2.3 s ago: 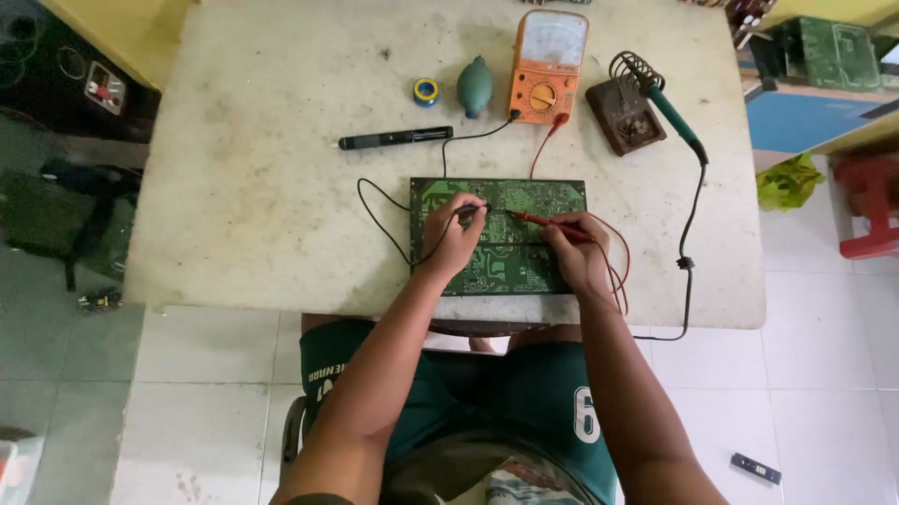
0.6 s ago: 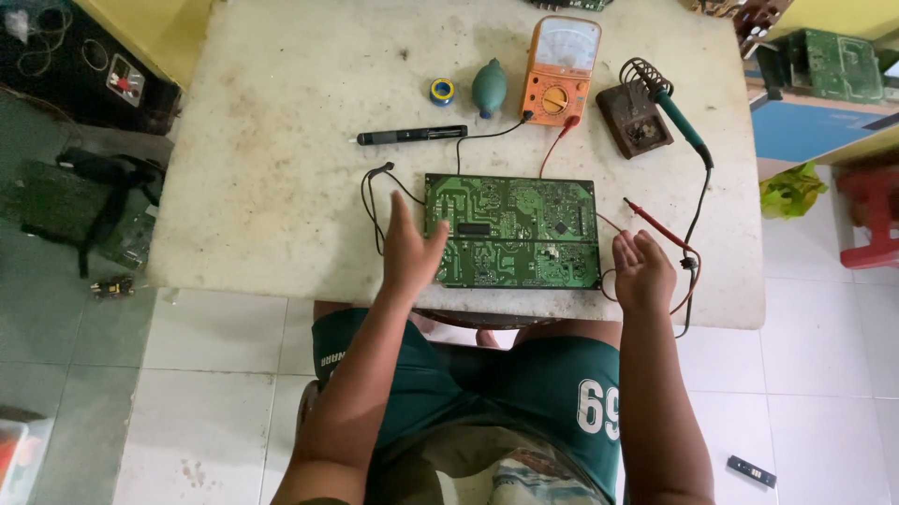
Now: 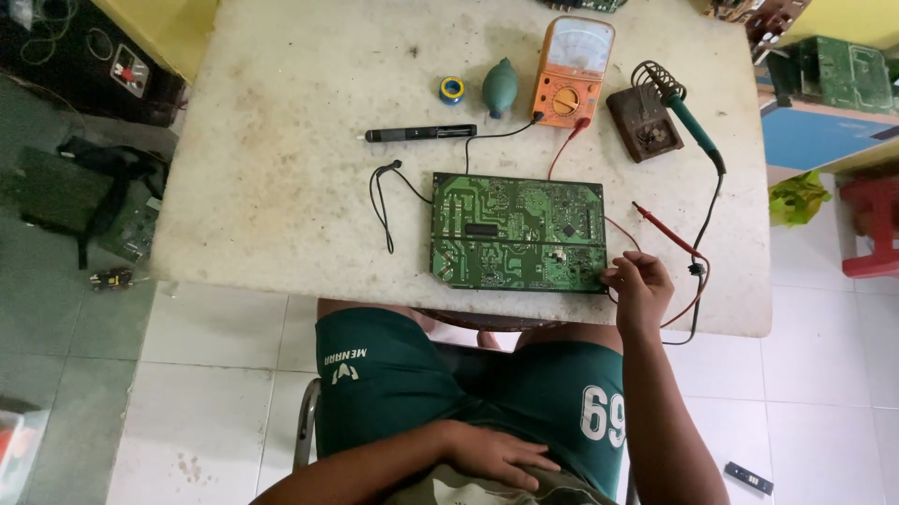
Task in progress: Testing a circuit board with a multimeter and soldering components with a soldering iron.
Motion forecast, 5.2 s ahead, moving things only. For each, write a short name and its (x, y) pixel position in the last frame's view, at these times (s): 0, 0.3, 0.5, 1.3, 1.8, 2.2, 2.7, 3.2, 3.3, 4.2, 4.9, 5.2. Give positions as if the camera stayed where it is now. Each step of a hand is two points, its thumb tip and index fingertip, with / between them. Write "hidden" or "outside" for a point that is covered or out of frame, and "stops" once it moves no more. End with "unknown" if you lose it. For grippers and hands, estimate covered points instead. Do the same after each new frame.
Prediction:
teal soldering iron: (683, 114) (683, 114) (683, 114) (808, 238) (651, 316) (601, 232) (589, 215) (574, 218) stops
left hand: (532, 481)/(560, 467) (532, 487)/(572, 489) (530, 488)/(566, 480) (485, 496)/(510, 474) (464, 478)/(479, 461) (394, 439)/(366, 397) (394, 401)/(359, 359) (397, 389)/(360, 349) stops
right hand: (618, 261)/(623, 257) (644, 210)/(649, 195) (679, 151)/(674, 154) (864, 282)/(854, 266) (705, 328)/(706, 301) (625, 240)/(631, 226) (598, 235)/(607, 229) (583, 239)/(593, 242) stops

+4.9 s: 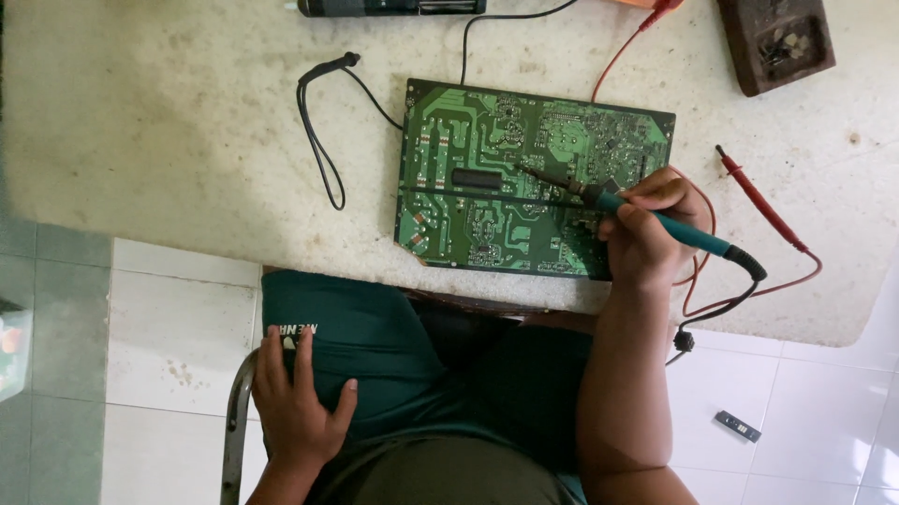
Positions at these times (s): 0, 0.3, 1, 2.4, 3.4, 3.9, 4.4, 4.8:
teal soldering iron: (625, 208) (623, 207) (644, 215) (641, 214) (642, 213) (638, 212) (680, 211) (662, 220)
right hand: (624, 206)/(640, 215) (625, 207)/(642, 217) (656, 216)/(665, 229) (646, 216)/(659, 224) (647, 217)/(660, 223) (648, 215)/(660, 221) (697, 225)/(714, 220) (683, 227)/(692, 229)

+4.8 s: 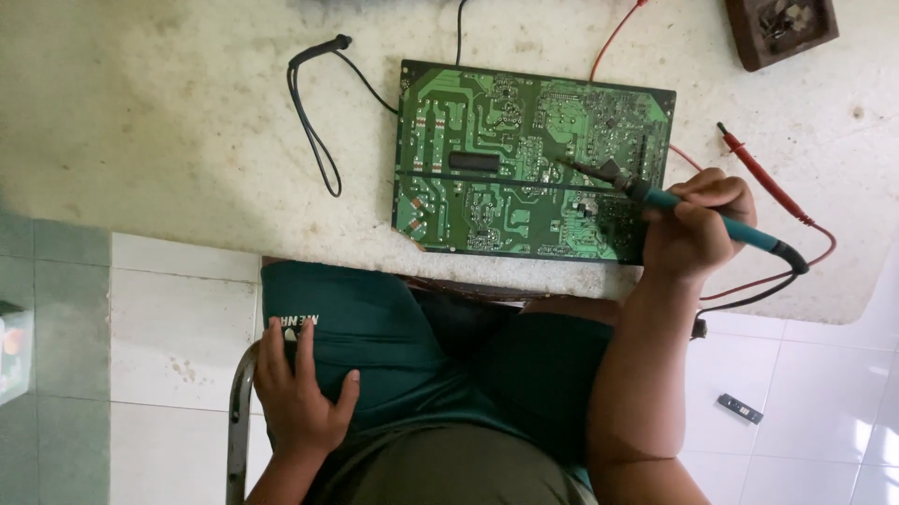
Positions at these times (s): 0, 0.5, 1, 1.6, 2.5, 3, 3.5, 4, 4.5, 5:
right hand: (684, 207)/(693, 208) (680, 204)/(692, 205) (665, 201)/(681, 204) stops

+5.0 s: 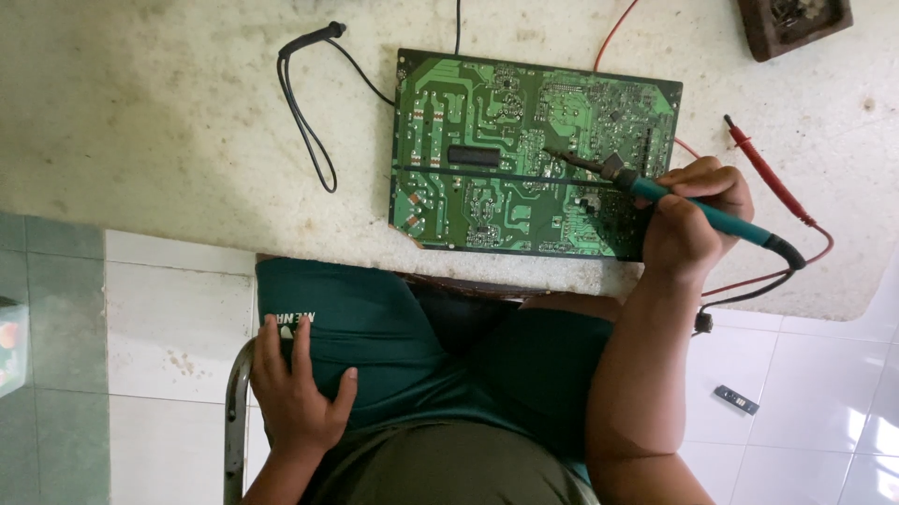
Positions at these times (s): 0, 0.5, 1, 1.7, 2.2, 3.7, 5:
teal soldering iron: (657, 194) (646, 198) (635, 196) (635, 197) (635, 198) (675, 204) (678, 200)
right hand: (664, 198)/(682, 195) (652, 200)/(665, 199) (636, 200)/(657, 196) (637, 201)/(656, 197) (636, 200)/(655, 198) (703, 218)/(712, 212) (707, 204)/(713, 208)

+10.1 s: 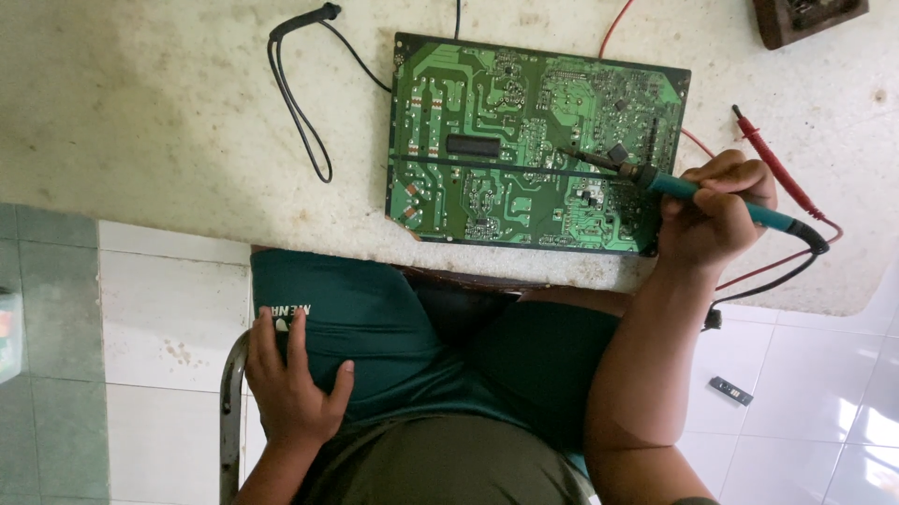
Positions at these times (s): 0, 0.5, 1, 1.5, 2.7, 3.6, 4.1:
teal soldering iron: (678, 188) (678, 188) (678, 188) (678, 188) (690, 164) stops
right hand: (702, 195)/(712, 199) (703, 195)/(711, 197) (703, 193)/(713, 197) (702, 194)/(712, 196) (717, 188)/(725, 179) (713, 186)/(722, 185) (708, 188)/(718, 188)

